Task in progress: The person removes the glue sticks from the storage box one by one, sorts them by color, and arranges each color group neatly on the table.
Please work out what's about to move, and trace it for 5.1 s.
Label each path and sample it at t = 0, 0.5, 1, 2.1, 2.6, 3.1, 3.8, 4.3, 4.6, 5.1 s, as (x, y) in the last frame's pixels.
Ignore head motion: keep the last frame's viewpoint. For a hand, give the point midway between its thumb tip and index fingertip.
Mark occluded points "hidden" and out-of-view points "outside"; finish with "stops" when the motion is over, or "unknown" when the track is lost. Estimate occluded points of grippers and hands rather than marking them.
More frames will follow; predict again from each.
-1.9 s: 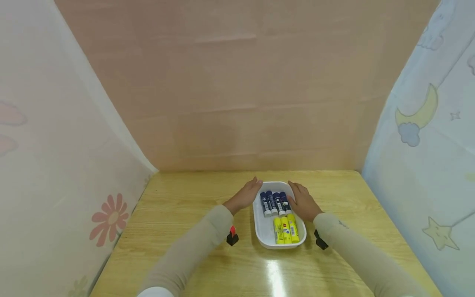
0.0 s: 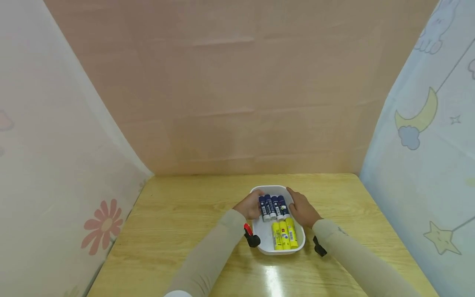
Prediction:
blue glue stick with white base: (263, 209) (263, 209) (266, 208) (269, 209) (270, 208) (269, 210) (272, 205) (272, 198) (265, 191) (244, 189)
left hand: (268, 198) (267, 200) (270, 201) (269, 206) (272, 207) (273, 210) (276, 205) (274, 197) (266, 190) (244, 188)

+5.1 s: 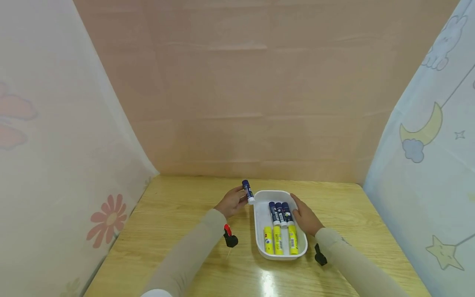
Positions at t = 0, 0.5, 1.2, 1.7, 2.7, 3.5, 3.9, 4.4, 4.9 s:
blue glue stick with white base: (249, 191) (232, 202) (229, 205) stops
left hand: (249, 191) (232, 200) (230, 203) (230, 205) (233, 206) (234, 209) (232, 203) (246, 184) (268, 196)

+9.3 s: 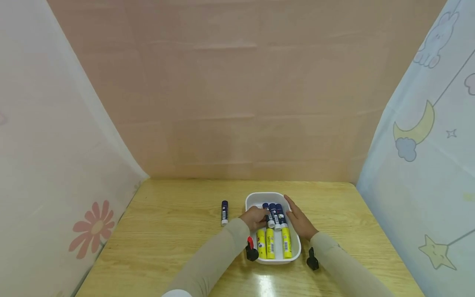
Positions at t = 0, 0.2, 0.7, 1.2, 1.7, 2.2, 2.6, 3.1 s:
blue glue stick with white base: (269, 215) (269, 215) (270, 215) (270, 213) (272, 211) (271, 195) (250, 186) (233, 191)
left hand: (273, 216) (274, 219) (275, 219) (275, 218) (277, 213) (273, 195) (252, 188) (233, 193)

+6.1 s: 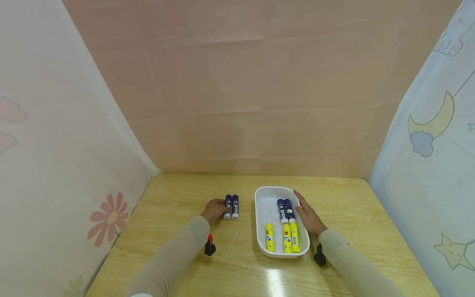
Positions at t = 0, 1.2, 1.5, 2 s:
left hand: (230, 208) (228, 201) (231, 192) (243, 183)

